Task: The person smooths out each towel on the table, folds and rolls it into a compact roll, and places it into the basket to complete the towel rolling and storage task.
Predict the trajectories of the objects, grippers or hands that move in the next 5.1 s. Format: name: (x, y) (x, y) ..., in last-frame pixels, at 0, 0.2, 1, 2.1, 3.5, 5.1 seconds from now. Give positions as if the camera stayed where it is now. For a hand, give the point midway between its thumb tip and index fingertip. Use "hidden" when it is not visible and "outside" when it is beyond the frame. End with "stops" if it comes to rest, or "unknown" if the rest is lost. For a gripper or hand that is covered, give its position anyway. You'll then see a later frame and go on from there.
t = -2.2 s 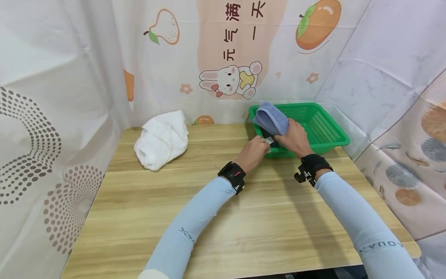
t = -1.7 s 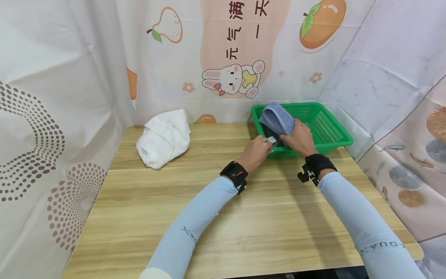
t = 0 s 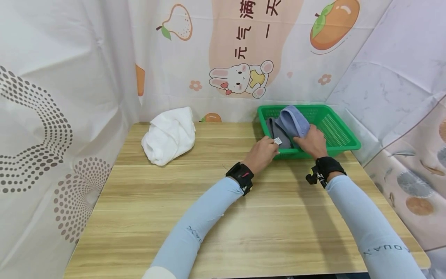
left hand: (284, 153) (284, 152) (284, 153) (284, 152) (283, 151) (263, 147)
right hand: (308, 131) (310, 132) (312, 136) (308, 140) (307, 143) (308, 135)

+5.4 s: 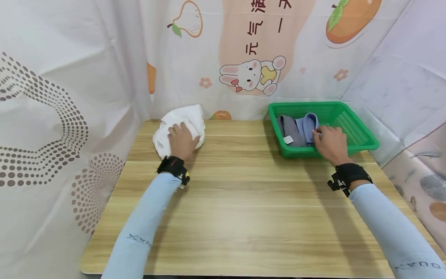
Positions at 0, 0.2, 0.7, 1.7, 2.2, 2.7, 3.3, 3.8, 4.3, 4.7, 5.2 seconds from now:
white towel: (180, 128) (181, 130) (217, 163) (238, 141) (256, 143) (239, 189) (242, 193) (238, 193) (237, 205) stops
left hand: (197, 132) (189, 137) (230, 175) (164, 134) (125, 133) unknown
right hand: (320, 131) (311, 127) (240, 167) (324, 126) (379, 111) (350, 201) (308, 174) (284, 192) (279, 218) (307, 165) (307, 177)

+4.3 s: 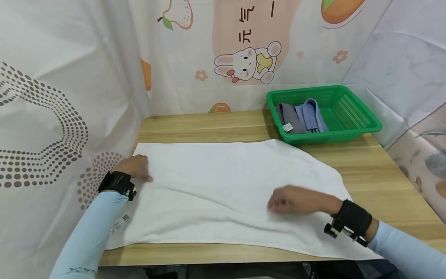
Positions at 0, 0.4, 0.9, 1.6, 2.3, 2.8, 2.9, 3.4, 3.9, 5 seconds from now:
white towel: (236, 195) (236, 196) (235, 197) (235, 192) (240, 203) (246, 208) (246, 208) (242, 192) (240, 189) (275, 185)
left hand: (152, 168) (156, 154) (154, 161) (149, 150) (128, 180) (130, 205) (138, 198) (148, 178) (146, 171) (228, 155)
right hand: (276, 206) (306, 153) (305, 165) (319, 141) (348, 174) (348, 212) (340, 203) (335, 179) (330, 173) (230, 169)

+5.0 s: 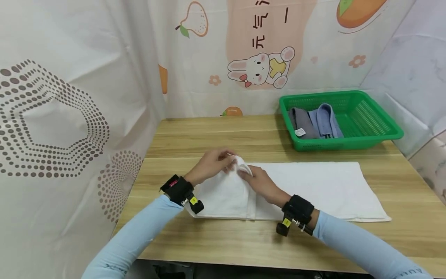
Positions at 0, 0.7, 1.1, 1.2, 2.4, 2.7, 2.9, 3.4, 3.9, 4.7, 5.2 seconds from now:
white towel: (286, 190) (266, 188) (262, 188) (262, 188) (255, 189) (247, 180) (244, 176) (242, 172) (245, 171) (246, 172) (245, 165)
left hand: (239, 158) (221, 178) (211, 181) (210, 182) (229, 196) (249, 211) (256, 206) (266, 203) (267, 209) (226, 218) (228, 204)
right hand: (241, 172) (282, 154) (300, 153) (302, 153) (276, 168) (257, 152) (244, 145) (241, 149) (264, 149) (269, 215) (277, 201)

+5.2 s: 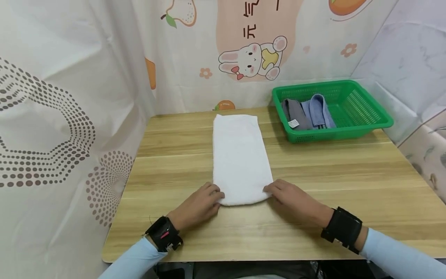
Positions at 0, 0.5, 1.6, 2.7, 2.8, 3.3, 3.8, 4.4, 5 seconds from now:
left hand: (225, 202) (223, 183) (225, 180) (225, 180) (223, 179) (221, 176) (222, 170) (222, 175) (224, 160)
right hand: (274, 195) (273, 180) (271, 176) (272, 178) (270, 175) (266, 165) (269, 168) (267, 170) (269, 163)

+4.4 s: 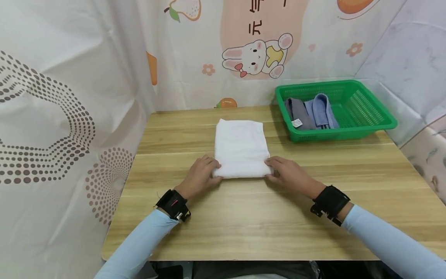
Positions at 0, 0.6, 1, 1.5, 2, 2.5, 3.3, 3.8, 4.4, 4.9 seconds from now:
white towel: (241, 153) (243, 154) (242, 153) (242, 153) (243, 163) (239, 163) (242, 160) stops
left hand: (224, 174) (226, 158) (227, 161) (227, 168) (227, 174) (225, 173) (230, 172) (227, 164) (227, 171) (227, 157)
right hand: (271, 169) (273, 163) (270, 168) (271, 167) (270, 165) (270, 170) (267, 167) (266, 159) (265, 169) (266, 162)

